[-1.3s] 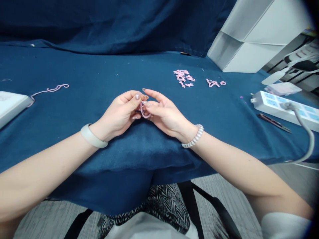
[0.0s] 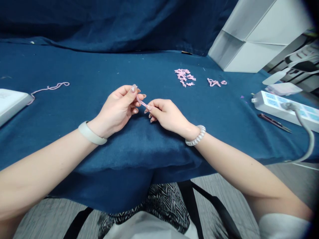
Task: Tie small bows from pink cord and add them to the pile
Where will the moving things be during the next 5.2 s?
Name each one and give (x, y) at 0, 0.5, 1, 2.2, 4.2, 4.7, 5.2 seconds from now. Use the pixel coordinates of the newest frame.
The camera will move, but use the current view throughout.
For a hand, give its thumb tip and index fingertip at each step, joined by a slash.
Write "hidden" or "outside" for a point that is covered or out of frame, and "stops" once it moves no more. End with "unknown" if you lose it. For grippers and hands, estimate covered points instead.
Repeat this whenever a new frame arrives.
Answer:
short pink cord: (143, 104) (149, 104) (147, 105) (150, 107) (148, 108) (150, 108) (148, 105)
left hand: (141, 86)/(137, 93) (148, 93)/(143, 101) (144, 90)/(141, 98) (151, 98)/(146, 104) (147, 99)/(144, 103) (146, 98)/(144, 101) (141, 95)/(141, 99)
right hand: (147, 108)/(146, 115) (150, 95)/(154, 109) (146, 99)/(152, 111) (153, 97)/(154, 105) unknown

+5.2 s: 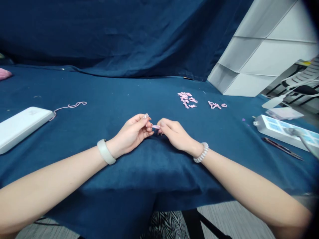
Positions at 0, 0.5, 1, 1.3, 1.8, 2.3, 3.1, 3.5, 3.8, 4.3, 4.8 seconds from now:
short pink cord: (154, 126) (155, 125) (156, 130) (155, 128) (151, 130) (152, 127) (150, 125) (152, 128) (156, 134) (153, 131) (157, 132)
left hand: (149, 117)/(149, 121) (152, 116)/(148, 122) (158, 124)/(151, 124) (156, 122)/(147, 125) (156, 121)/(143, 121) (153, 118)/(153, 120) (154, 121)/(145, 115) (155, 126)/(149, 117) (158, 129)/(150, 125) (156, 128)/(143, 127) (159, 132)/(153, 127)
right hand: (158, 122)/(160, 133) (157, 122)/(161, 133) (158, 123)/(161, 131) (160, 123)/(163, 130) (155, 127)/(158, 135) (156, 127)/(158, 136) (153, 129)/(157, 138) (156, 125)/(160, 135) (162, 125)/(165, 134) (159, 126)/(163, 136) (161, 122)/(165, 133)

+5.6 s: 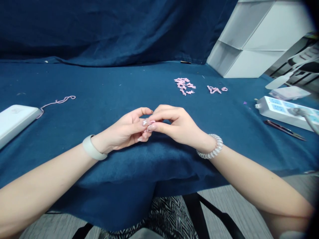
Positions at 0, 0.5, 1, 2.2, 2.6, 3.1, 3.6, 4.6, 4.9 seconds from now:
short pink cord: (151, 125) (154, 130) (154, 125) (154, 125) (155, 130) (156, 131) (151, 118) (153, 128) (153, 129)
left hand: (154, 122)/(151, 115) (154, 127)/(154, 115) (153, 124)/(154, 112) (152, 126)/(154, 112) (152, 124)/(154, 112) (155, 127)/(149, 120) (153, 121)/(144, 116) (158, 127)/(149, 126) (158, 126)/(152, 129)
right hand: (147, 126)/(144, 125) (150, 120)/(151, 128) (154, 118)/(150, 118) (147, 129)/(156, 132) (147, 121)/(156, 134) (150, 119)/(159, 129) (151, 117)/(156, 131) (156, 119)/(157, 127) (156, 119)/(157, 126)

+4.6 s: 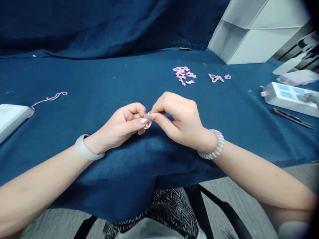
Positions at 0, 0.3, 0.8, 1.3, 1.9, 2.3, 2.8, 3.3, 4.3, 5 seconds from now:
short pink cord: (148, 122) (149, 123) (149, 127) (147, 122) (146, 123) (146, 126) (147, 121) (147, 119) (146, 120) (149, 131)
left hand: (153, 121)/(144, 121) (154, 120)/(148, 124) (155, 128)/(150, 128) (149, 119)/(143, 122) (149, 117)/(144, 120) (151, 120)/(144, 124) (151, 119)/(145, 119) (150, 115)/(143, 116) (153, 119)/(142, 119) (156, 133)/(150, 130)
right hand: (150, 113)/(153, 121) (151, 112)/(153, 120) (145, 119)/(150, 122) (146, 126)/(151, 122) (147, 124)/(151, 128) (149, 128)/(156, 130) (150, 122)/(156, 127) (150, 119)/(155, 125) (152, 112)/(157, 113) (150, 127)/(157, 124)

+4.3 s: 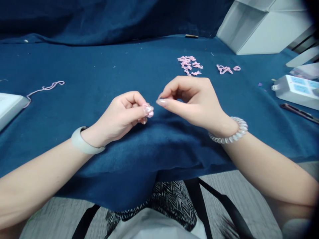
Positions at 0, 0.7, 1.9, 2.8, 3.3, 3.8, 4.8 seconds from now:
short pink cord: (150, 112) (153, 124) (142, 98) (142, 98) (151, 112) (154, 117) (153, 116)
left hand: (158, 111)/(146, 111) (161, 126)/(153, 123) (145, 94)/(137, 97) (149, 94)/(140, 98) (160, 109)/(147, 111) (164, 117)/(151, 117) (160, 117)/(151, 115)
right hand: (157, 103)/(162, 105) (154, 120)/(162, 116) (149, 120)/(142, 107) (153, 104)/(151, 104) (153, 113)/(153, 110) (155, 118)/(157, 116) (155, 117)/(159, 116)

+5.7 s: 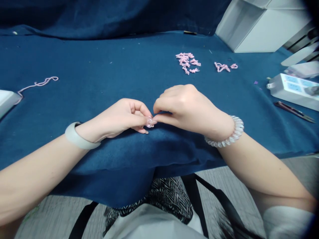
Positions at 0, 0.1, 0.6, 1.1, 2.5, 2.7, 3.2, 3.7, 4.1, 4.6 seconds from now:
short pink cord: (151, 123) (150, 124) (150, 125) (149, 115) (147, 95) (147, 97) (145, 95) stops
left hand: (155, 125)/(152, 121) (155, 126)/(152, 121) (154, 126)/(152, 121) (151, 113)/(151, 112) (149, 96)/(151, 90) (151, 98)/(152, 96) (144, 90)/(140, 90) (143, 95)/(137, 96) (147, 92)/(134, 96) (150, 94)/(139, 92)
right hand: (148, 117)/(159, 117) (146, 120)/(159, 120) (147, 120)/(158, 123) (154, 112)/(151, 112) (152, 90)/(154, 99) (152, 93)/(154, 101) (149, 95)/(153, 104) (149, 103)/(155, 109) (148, 100)/(157, 108) (151, 88)/(155, 103)

